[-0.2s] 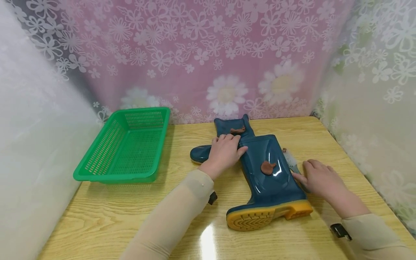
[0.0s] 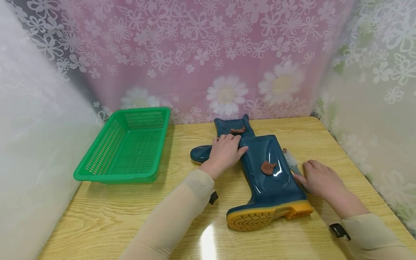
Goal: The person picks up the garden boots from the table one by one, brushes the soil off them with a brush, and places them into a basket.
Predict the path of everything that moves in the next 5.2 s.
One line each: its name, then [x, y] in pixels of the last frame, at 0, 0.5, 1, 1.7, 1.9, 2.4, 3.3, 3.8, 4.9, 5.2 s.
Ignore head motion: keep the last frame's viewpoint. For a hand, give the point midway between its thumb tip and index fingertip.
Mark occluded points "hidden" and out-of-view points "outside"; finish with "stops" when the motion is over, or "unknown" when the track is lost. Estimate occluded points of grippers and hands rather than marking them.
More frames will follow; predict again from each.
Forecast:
blue rubber boot with yellow sole: [270, 183] [270, 183] [270, 182] [270, 182] [270, 182] [271, 182] [255, 176] [243, 176] [230, 178] [230, 178]
grey scrubbing brush: [294, 166] [295, 166] [295, 164] [297, 164] [297, 164] [299, 164] [299, 162] [294, 153] [253, 137] [245, 138]
left hand: [248, 142] [248, 143] [247, 144] [249, 143] [250, 143] [255, 141] [232, 144] [211, 153] [198, 151] [199, 151]
right hand: [305, 171] [307, 173] [310, 173] [314, 174] [314, 174] [314, 174] [317, 173] [311, 162] [267, 142] [259, 144]

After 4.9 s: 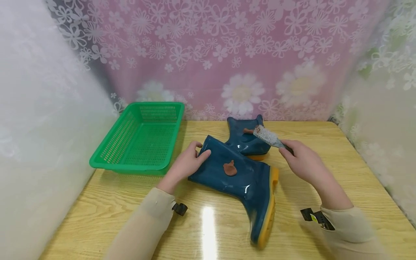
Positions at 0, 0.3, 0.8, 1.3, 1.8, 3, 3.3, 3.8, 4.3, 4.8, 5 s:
grey scrubbing brush: [270, 138] [262, 139] [251, 149] [252, 139] [252, 141] [246, 147] [245, 147] [245, 153] [244, 156] [235, 161] [232, 164]
right hand: [283, 145] [274, 145] [266, 155] [267, 144] [266, 143] [258, 149] [259, 151] [261, 154] [259, 155] [250, 159] [247, 162]

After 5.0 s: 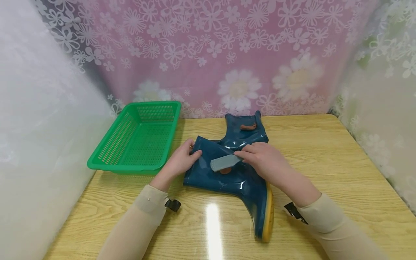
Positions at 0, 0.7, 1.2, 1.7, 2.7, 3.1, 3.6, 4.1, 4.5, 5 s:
grey scrubbing brush: [229, 161] [231, 164] [236, 161] [241, 160] [231, 157] [233, 160] [239, 158] [248, 154] [234, 156] [234, 161]
right hand: [243, 159] [245, 161] [250, 160] [255, 159] [247, 156] [248, 159] [254, 158] [264, 152] [251, 155] [249, 160]

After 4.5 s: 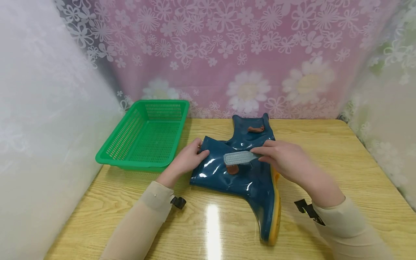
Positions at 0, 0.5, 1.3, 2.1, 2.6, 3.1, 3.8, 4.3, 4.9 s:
grey scrubbing brush: [242, 157] [241, 163] [255, 155] [240, 164] [248, 162] [254, 149] [240, 166] [249, 161] [239, 163]
right hand: [260, 157] [257, 162] [273, 154] [255, 164] [265, 162] [271, 150] [255, 166] [266, 162] [253, 163]

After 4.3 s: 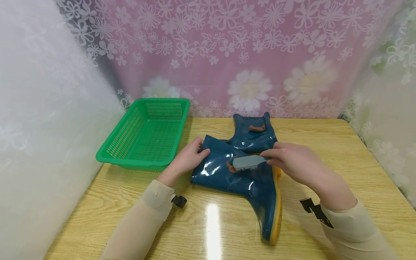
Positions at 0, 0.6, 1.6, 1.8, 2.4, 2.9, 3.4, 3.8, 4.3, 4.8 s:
grey scrubbing brush: [251, 161] [240, 162] [241, 150] [239, 158] [245, 166] [242, 158] [243, 164] [252, 159] [240, 163] [249, 159]
right hand: [267, 162] [255, 162] [257, 154] [254, 160] [261, 166] [257, 160] [258, 165] [268, 158] [255, 162] [264, 161]

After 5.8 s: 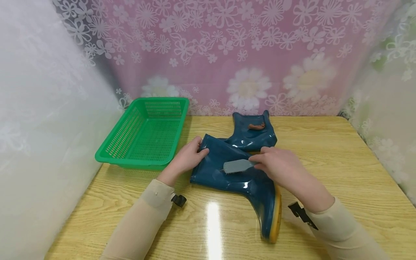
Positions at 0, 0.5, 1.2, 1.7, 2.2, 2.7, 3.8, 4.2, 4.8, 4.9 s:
grey scrubbing brush: [241, 165] [258, 151] [243, 164] [252, 159] [237, 164] [256, 162] [249, 164] [252, 149] [241, 166] [245, 166]
right hand: [256, 166] [272, 153] [259, 165] [269, 160] [252, 164] [270, 162] [263, 164] [267, 152] [256, 164] [259, 165]

